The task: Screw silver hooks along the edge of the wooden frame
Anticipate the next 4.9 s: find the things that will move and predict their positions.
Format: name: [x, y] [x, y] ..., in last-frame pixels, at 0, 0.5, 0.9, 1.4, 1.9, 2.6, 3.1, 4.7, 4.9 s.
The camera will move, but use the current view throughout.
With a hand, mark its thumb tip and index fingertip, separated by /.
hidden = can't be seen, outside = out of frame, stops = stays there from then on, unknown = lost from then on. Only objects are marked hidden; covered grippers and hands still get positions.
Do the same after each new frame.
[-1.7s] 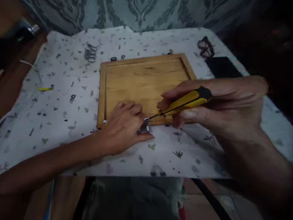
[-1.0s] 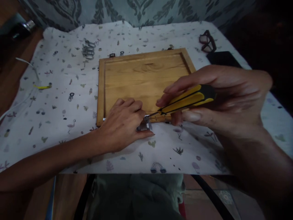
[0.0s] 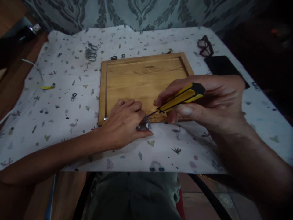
yellow and black screwdriver: [176, 101] [179, 99] [195, 89] [184, 92] [178, 95] [178, 101] [178, 102] [178, 105] [179, 104]
right hand: [167, 110]/[166, 98] [159, 108]/[168, 96] [177, 88]/[175, 82] [172, 90]/[171, 87] [164, 98]/[168, 91] [160, 111]/[166, 99] [161, 113]/[168, 89] [158, 115]/[167, 98] [156, 116]/[169, 104]

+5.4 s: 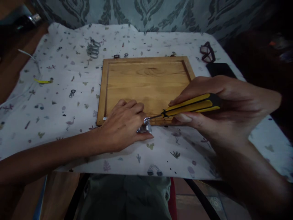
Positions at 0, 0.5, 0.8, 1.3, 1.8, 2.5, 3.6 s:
yellow and black screwdriver: [185, 108] [197, 100] [192, 100] [185, 103] [183, 105] [184, 107] [186, 103]
right hand: [159, 118]/[172, 103] [184, 100]/[184, 94] [181, 96]/[179, 98] [168, 104]/[171, 102] [165, 111]/[169, 100] [161, 115]/[171, 98] [176, 92]/[174, 92]

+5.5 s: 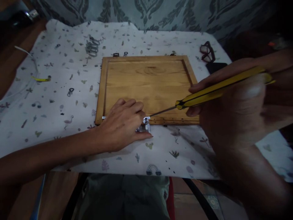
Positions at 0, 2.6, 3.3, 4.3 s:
yellow and black screwdriver: [211, 93] hidden [188, 99] [188, 99]

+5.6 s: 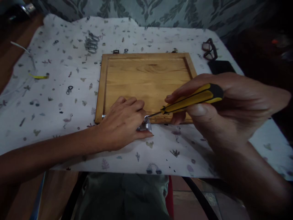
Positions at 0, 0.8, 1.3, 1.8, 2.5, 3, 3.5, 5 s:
yellow and black screwdriver: [187, 102] [189, 104] [187, 101] [189, 102] [188, 101] [188, 101] [211, 94] [222, 91]
right hand: [173, 106]/[176, 90] [166, 113]/[179, 101] [171, 111]/[183, 80] [163, 111]/[178, 100] [167, 106]/[171, 96] [173, 104]/[175, 94] [203, 88]/[194, 92] [207, 84]/[187, 90]

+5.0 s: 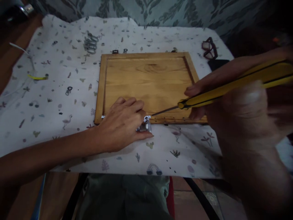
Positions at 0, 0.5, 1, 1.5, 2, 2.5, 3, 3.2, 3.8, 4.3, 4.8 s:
yellow and black screwdriver: [222, 92] [188, 99] [190, 99] [187, 102] [186, 101] [188, 104] [186, 103] [187, 104] [189, 107] [189, 107] hidden
right hand: [207, 85]/[186, 90] [177, 95]/[174, 96] [181, 94]/[175, 92] [170, 102]/[170, 94] [164, 108]/[171, 97] [162, 112]/[172, 96] [166, 112]/[172, 93] [164, 113]/[173, 98] [159, 121]/[175, 107] [158, 125]/[175, 105] unknown

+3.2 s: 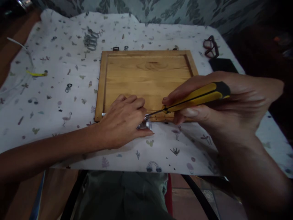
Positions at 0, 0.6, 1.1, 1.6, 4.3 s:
left hand: [151, 131]/[140, 118] [151, 131]/[140, 118] [151, 133]/[140, 118] [151, 134]/[138, 120] [97, 96]/[91, 106]
right hand: [166, 110]/[177, 94] [161, 118]/[178, 103] [160, 122]/[178, 101] unknown

